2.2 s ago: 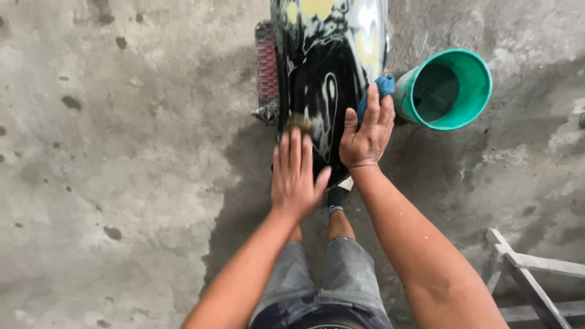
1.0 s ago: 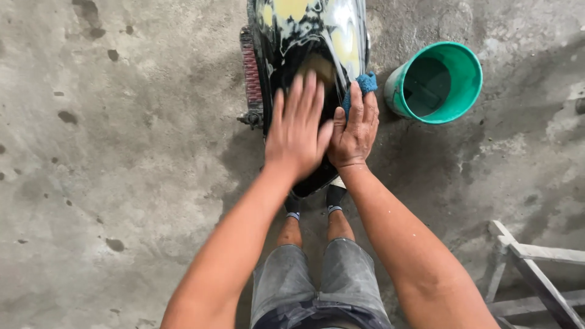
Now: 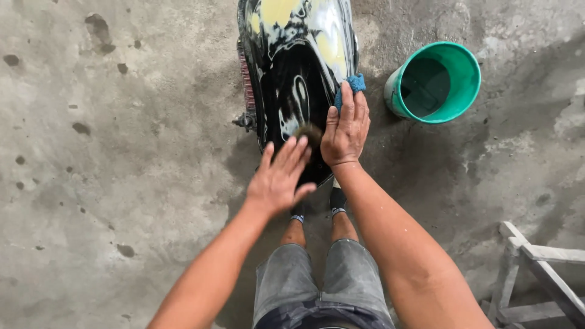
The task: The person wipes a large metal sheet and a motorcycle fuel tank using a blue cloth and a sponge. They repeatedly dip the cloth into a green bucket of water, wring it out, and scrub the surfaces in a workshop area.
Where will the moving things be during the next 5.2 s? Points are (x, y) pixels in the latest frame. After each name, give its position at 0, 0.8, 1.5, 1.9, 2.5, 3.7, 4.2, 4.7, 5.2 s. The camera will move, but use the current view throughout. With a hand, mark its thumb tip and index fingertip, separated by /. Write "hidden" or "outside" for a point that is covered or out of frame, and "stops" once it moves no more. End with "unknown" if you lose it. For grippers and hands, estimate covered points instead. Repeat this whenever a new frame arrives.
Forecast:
blue cloth: (350, 90) (351, 146) (276, 90) (300, 57) (297, 58) stops
brown sanding sponge: (307, 138) (314, 99) (332, 106) (347, 86) (349, 57) (322, 13) (323, 23) (334, 40) (352, 87)
left hand: (315, 187)/(306, 147) (330, 134)/(319, 104) (302, 117)/(292, 88) (324, 99)/(320, 64) (323, 101)/(316, 66) (320, 100)/(312, 67) stops
right hand: (334, 107)/(347, 84) (343, 143)/(357, 123) (307, 150)/(313, 119) (340, 113)/(345, 95) (323, 102)/(344, 59) (313, 79)/(316, 35) (316, 82)/(319, 39) (319, 90)/(328, 47) (329, 135)/(349, 97)

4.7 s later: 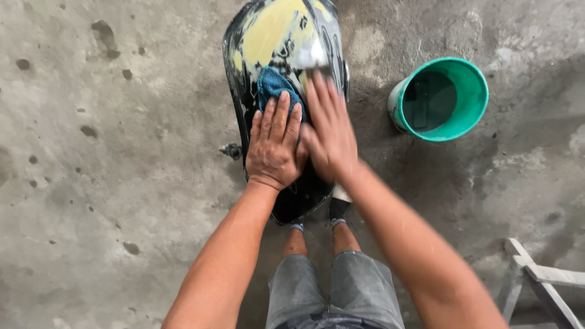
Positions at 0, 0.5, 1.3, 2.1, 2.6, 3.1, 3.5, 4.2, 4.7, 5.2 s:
brown sanding sponge: (317, 78) (337, 124) (341, 89) (344, 113) (330, 81) (329, 97) (339, 145) (336, 99) (334, 116) (320, 175)
right hand: (302, 127)/(312, 84) (312, 171)/(333, 134) (315, 129)/(339, 96) (315, 146)/(340, 115) (290, 140)/(324, 97) (293, 162)/(323, 115) (300, 195)/(333, 153) (295, 147)/(330, 107) (297, 154)/(331, 119) (279, 210)/(313, 181)

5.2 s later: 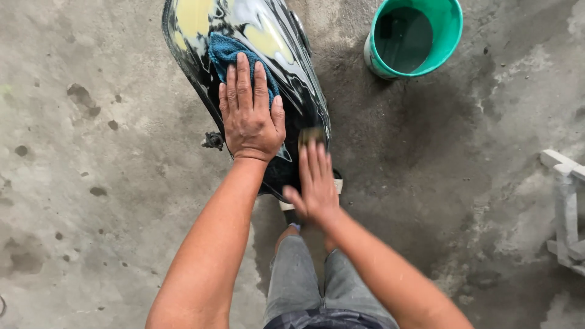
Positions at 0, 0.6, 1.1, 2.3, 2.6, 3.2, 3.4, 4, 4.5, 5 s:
blue cloth: (238, 60) (239, 62) (241, 62) (240, 64) (241, 63) (240, 62) (240, 63) (240, 63) (243, 62) (330, 127)
brown sanding sponge: (312, 139) (327, 128) (329, 163) (317, 121) (305, 184) (324, 162) (337, 116) (320, 134) (324, 119) (337, 173)
left hand: (277, 97)/(256, 63) (278, 97)/(258, 63) (280, 96)/(259, 62) (279, 97)/(260, 62) (280, 98)/(260, 64) (279, 96)/(260, 62) (278, 96)/(260, 63) (278, 97)/(260, 64) (286, 100)/(265, 61) (323, 153)/(336, 134)
right hand: (284, 189)/(306, 148) (290, 165)/(321, 135) (289, 192)/(326, 164) (282, 178)/(308, 141) (273, 225)/(299, 191) (280, 197)/(315, 170) (302, 148)/(336, 123) (276, 177)/(312, 143) (296, 150)/(317, 119) (346, 174)/(342, 159)

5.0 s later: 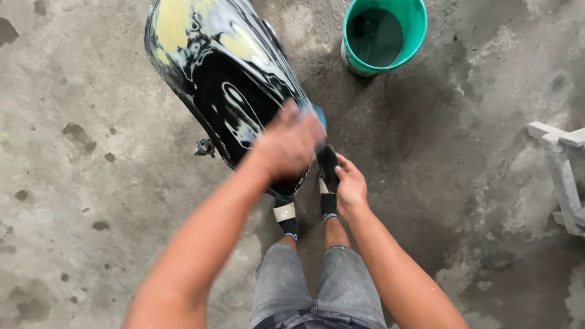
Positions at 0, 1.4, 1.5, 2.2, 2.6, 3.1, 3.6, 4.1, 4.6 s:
black and yellow motorcycle fuel tank: (234, 77) (231, 75) (228, 81) (226, 83) (228, 80) (229, 84) (232, 80) (227, 82) (221, 72)
blue cloth: (313, 121) (307, 161) (264, 129) (216, 128) (242, 163) (227, 138) (281, 187) (205, 107) (153, 40)
brown sanding sponge: (328, 166) (347, 152) (333, 151) (274, 112) (280, 112) (280, 114) (278, 113) (273, 110) (233, 81)
left hand: (310, 146)/(319, 126) (302, 197)/(314, 174) (271, 163)/(273, 132) (247, 133)/(213, 118) (271, 178)/(243, 161) (261, 149)/(232, 132) (311, 202)/(288, 184) (237, 115)/(201, 98) (182, 55)/(152, 32)
right hand: (337, 167)/(331, 153) (354, 155)/(350, 141) (341, 158)/(337, 143) (276, 149)/(270, 125) (282, 149)/(275, 125) (282, 149)/(276, 125) (282, 150)/(272, 125) (274, 154)/(268, 120) (234, 134)/(230, 96)

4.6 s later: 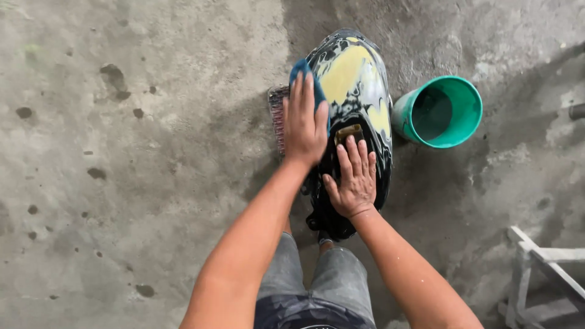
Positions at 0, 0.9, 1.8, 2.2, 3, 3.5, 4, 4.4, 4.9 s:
black and yellow motorcycle fuel tank: (347, 130) (345, 129) (347, 121) (345, 116) (344, 123) (346, 128) (346, 128) (348, 124) (349, 120)
blue cloth: (306, 82) (349, 28) (339, 24) (333, 67) (318, 128) (310, 126) (297, 93) (304, 80) (302, 74)
brown sanding sponge: (348, 137) (348, 149) (367, 94) (377, 93) (382, 95) (379, 93) (375, 99) (380, 115) (377, 107)
left hand: (324, 104)/(308, 75) (345, 47)/(355, 33) (345, 55)/(348, 36) (336, 113)/(348, 78) (315, 165)/(331, 145) (339, 153)/(320, 127) (333, 114)/(304, 94) (334, 99)/(305, 78) (336, 100)/(305, 79)
right hand: (327, 177)/(342, 148) (325, 180)/(340, 153) (330, 136)/(360, 102) (336, 130)/(373, 99) (353, 127)/(378, 98) (352, 128)/(374, 101) (349, 139)/(371, 102) (351, 158)/(375, 117) (354, 152)/(374, 112)

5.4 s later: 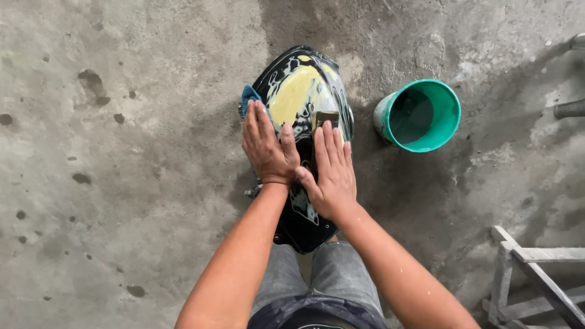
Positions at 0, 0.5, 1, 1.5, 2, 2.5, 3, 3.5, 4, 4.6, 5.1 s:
brown sanding sponge: (326, 122) (325, 127) (322, 127) (327, 121) (322, 128) (321, 132) (322, 137) (336, 132) (343, 134) (320, 143) (318, 142)
right hand: (300, 169)/(322, 130) (298, 170)/(320, 130) (295, 175)/(316, 135) (298, 168)/(322, 129) (298, 181)/(318, 137) (297, 175)/(317, 133) (300, 183)/(319, 140) (309, 174)/(333, 132) (309, 172)/(337, 131) (302, 194)/(317, 152) (299, 190)/(313, 147)

